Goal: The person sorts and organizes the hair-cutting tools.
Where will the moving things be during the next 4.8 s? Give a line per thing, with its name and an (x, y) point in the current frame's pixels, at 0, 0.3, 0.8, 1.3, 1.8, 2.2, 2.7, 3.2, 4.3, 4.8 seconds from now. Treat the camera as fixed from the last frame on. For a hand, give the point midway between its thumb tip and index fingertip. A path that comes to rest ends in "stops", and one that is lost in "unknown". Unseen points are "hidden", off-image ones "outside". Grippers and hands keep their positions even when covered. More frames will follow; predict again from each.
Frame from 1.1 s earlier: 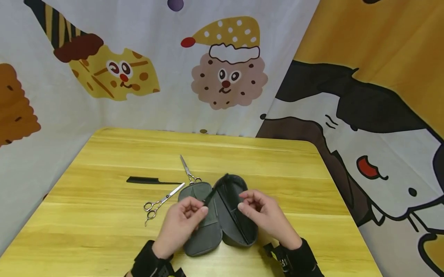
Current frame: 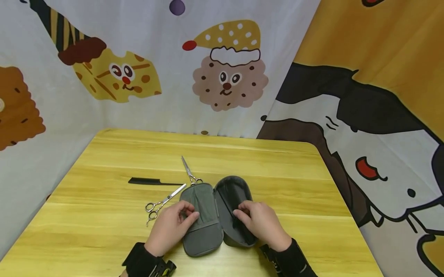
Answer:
black rat-tail comb: (155, 182) (155, 182) (155, 182) (155, 183) (156, 185) (156, 187) (157, 187) (155, 187) (183, 176) (198, 191)
left hand: (198, 215) (196, 215) (175, 201) (155, 185) (156, 189) (154, 190) (154, 191) (151, 191) (183, 185) (192, 193)
right hand: (238, 216) (246, 201) (256, 207) (256, 207) (256, 209) (256, 209) (256, 209) (256, 210) (255, 209) (251, 197)

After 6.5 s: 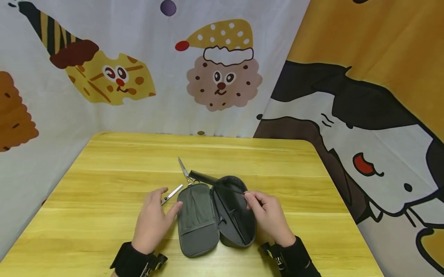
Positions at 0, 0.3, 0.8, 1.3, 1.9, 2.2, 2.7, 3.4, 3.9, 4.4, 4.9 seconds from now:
gray zippered tool case: (216, 215) (216, 215) (218, 215) (222, 217) (207, 203) (207, 203) (208, 203) (216, 207) stops
black rat-tail comb: (217, 183) (217, 183) (216, 184) (220, 183) (233, 178) (227, 184) (227, 198) (233, 201) (233, 201) hidden hidden
left hand: (175, 197) (177, 205) (180, 203) (187, 198) (172, 192) (171, 192) (173, 192) (152, 183) (154, 203) (157, 210) (156, 210)
right hand: (247, 200) (248, 200) (247, 201) (249, 198) (261, 194) (253, 199) (240, 222) (255, 221) (256, 222) (259, 213) (260, 216)

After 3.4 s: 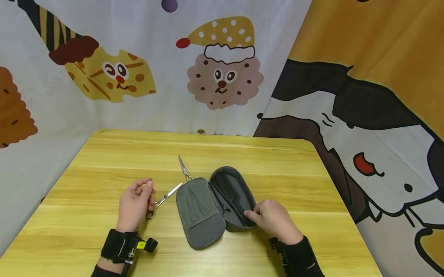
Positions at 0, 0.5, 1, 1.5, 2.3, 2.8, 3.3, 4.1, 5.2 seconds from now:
gray zippered tool case: (216, 206) (217, 207) (220, 207) (220, 207) (229, 208) (235, 208) (233, 206) (233, 206) (201, 169)
silver thinning scissors: (162, 200) (161, 201) (162, 202) (160, 203) (159, 210) (158, 211) (155, 193) (231, 190) (239, 184)
left hand: (152, 182) (154, 201) (157, 208) (156, 209) (154, 217) (153, 221) (163, 194) (199, 197) (189, 186)
right hand: (255, 220) (256, 221) (259, 212) (260, 215) unknown

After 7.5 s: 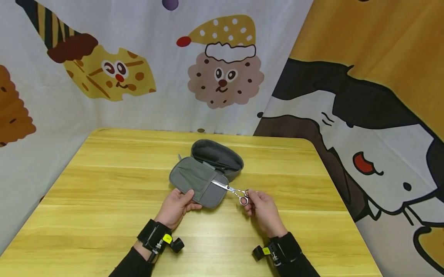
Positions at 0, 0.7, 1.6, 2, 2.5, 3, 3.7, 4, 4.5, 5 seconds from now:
gray zippered tool case: (207, 173) (212, 176) (216, 182) (216, 183) (216, 183) (217, 184) (223, 189) stops
silver thinning scissors: (232, 190) (233, 187) (224, 188) (218, 190) (219, 188) (223, 192) (221, 191) (221, 196) stops
silver pointed cutting scissors: (180, 157) (180, 157) (180, 157) (180, 157) (180, 157) (180, 157) (180, 157) (180, 157) (180, 157) (190, 172)
left hand: (195, 193) (200, 191) (201, 195) (200, 197) (200, 196) (203, 198) (209, 205) (207, 204) (182, 186) (186, 177)
right hand: (249, 194) (248, 192) (241, 197) (231, 205) (236, 207) (237, 213) (232, 212) (244, 198) stops

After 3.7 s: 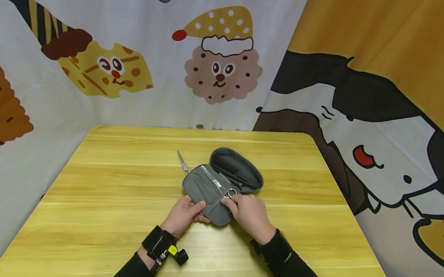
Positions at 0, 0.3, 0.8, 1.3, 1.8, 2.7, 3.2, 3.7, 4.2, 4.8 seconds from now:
gray zippered tool case: (222, 185) (222, 185) (222, 185) (222, 186) (223, 187) (223, 184) (223, 184) (223, 187) (222, 187) (198, 170)
silver pointed cutting scissors: (185, 168) (185, 168) (185, 168) (185, 169) (168, 169) (202, 196) (224, 184) stops
left hand: (208, 201) (206, 200) (180, 182) (185, 174) (171, 172) (217, 194) (199, 188) (186, 187) (197, 195) (178, 184)
right hand: (231, 208) (243, 194) (243, 194) (244, 195) (244, 195) (233, 199) (246, 187) stops

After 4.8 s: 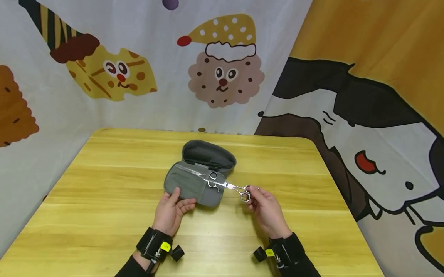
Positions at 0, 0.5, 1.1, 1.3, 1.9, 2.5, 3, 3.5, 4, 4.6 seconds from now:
gray zippered tool case: (200, 172) (194, 169) (196, 170) (200, 172) (208, 176) (205, 178) (204, 179) (206, 181) (206, 182) (209, 185)
silver pointed cutting scissors: (230, 186) (233, 191) (222, 194) (216, 194) (216, 197) (211, 201) (209, 202) (211, 206) stops
left hand: (180, 186) (179, 188) (185, 190) (192, 197) (197, 201) (205, 211) (201, 207) (208, 213) (206, 216) (209, 217)
right hand: (250, 189) (252, 191) (240, 198) (236, 202) (234, 205) (231, 207) (229, 210) (226, 211) (228, 207) (224, 212)

